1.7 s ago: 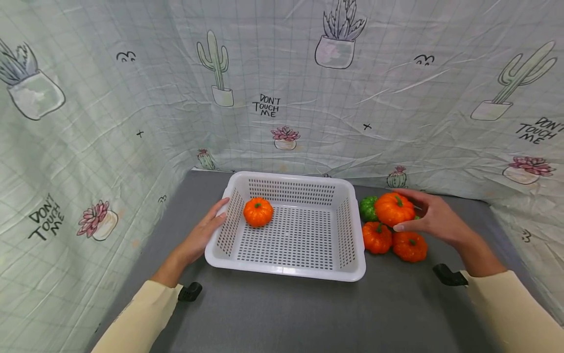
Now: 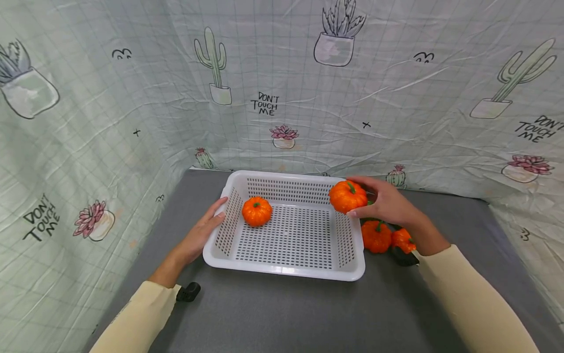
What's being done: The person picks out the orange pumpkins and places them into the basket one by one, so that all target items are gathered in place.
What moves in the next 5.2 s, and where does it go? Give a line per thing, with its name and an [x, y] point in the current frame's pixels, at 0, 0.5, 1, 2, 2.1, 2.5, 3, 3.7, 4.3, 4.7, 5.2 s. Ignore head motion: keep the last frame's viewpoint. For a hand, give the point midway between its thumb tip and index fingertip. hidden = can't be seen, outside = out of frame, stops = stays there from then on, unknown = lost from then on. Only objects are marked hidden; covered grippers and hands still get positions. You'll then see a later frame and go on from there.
small orange pumpkin: [348, 197] [334, 193] [320, 192] [305, 193] [305, 194] [302, 195] [300, 200] [299, 202] [297, 205] [294, 208] [293, 209]
right hand: [346, 195] [331, 192] [318, 191] [303, 193] [302, 194] [299, 196] [297, 200] [297, 202] [294, 206] [292, 209] [290, 211]

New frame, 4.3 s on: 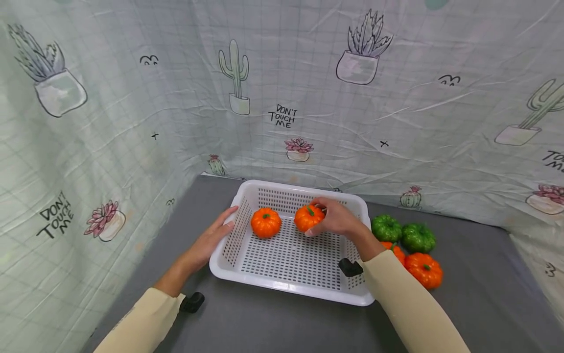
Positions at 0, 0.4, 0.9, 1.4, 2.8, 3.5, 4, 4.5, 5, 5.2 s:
right hand: [306, 220] [303, 222] [301, 224] [302, 226] [333, 211] [361, 213] [377, 219] [399, 227] [423, 242] [428, 248]

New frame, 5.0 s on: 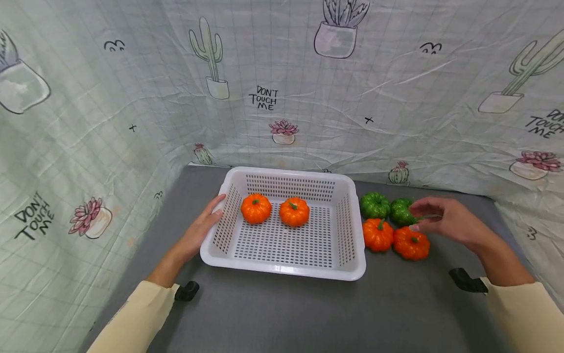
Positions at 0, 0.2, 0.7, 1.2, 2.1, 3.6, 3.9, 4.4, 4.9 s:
small orange pumpkin: [412, 243] [412, 243] [412, 243] [411, 243] [415, 242] [402, 234] [398, 236] [388, 234] [376, 233]
right hand: [409, 218] [414, 224] [412, 239] [410, 242] [413, 240] [400, 233] [397, 235] [387, 233] [377, 231]

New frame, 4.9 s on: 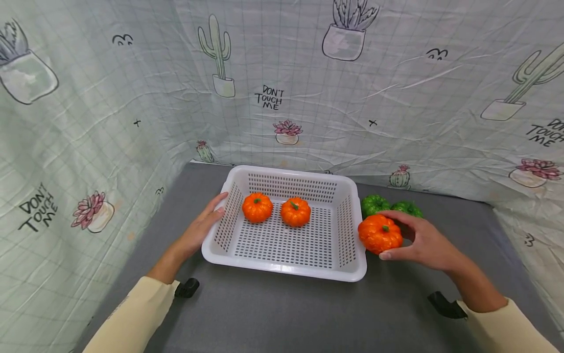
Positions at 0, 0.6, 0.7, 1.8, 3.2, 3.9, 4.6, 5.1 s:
small orange pumpkin: [380, 234] [366, 230] [365, 230] [335, 227] [305, 221] [287, 215] [270, 218] [262, 220]
right hand: [379, 233] [365, 230] [363, 230] [332, 226] [299, 221] [283, 217] [266, 219] [257, 223]

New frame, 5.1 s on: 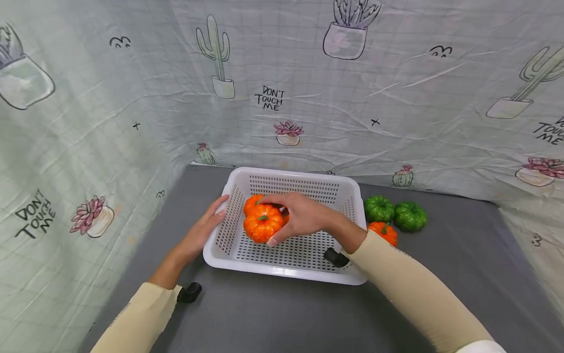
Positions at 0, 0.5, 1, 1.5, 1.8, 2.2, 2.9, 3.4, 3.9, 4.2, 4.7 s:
small orange pumpkin: [264, 224] [257, 225] [253, 227] [251, 229] [251, 231] [251, 234] [250, 239] [250, 241] stops
right hand: [259, 226] [252, 228] [250, 229] [247, 231] [247, 233] [247, 235] [247, 240] [247, 243] [248, 243] [248, 243] [253, 238]

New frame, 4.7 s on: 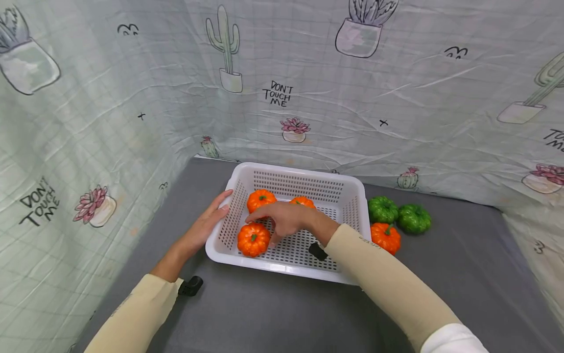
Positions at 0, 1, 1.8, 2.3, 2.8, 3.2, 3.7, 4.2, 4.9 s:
small orange pumpkin: [385, 238] [385, 238] [385, 238] [385, 238] [385, 238] [388, 239] [392, 237] [394, 235] [397, 233]
right hand: [256, 235] [316, 211] [366, 217] [391, 226] [388, 236] [384, 237] [389, 235] [392, 233] [396, 231]

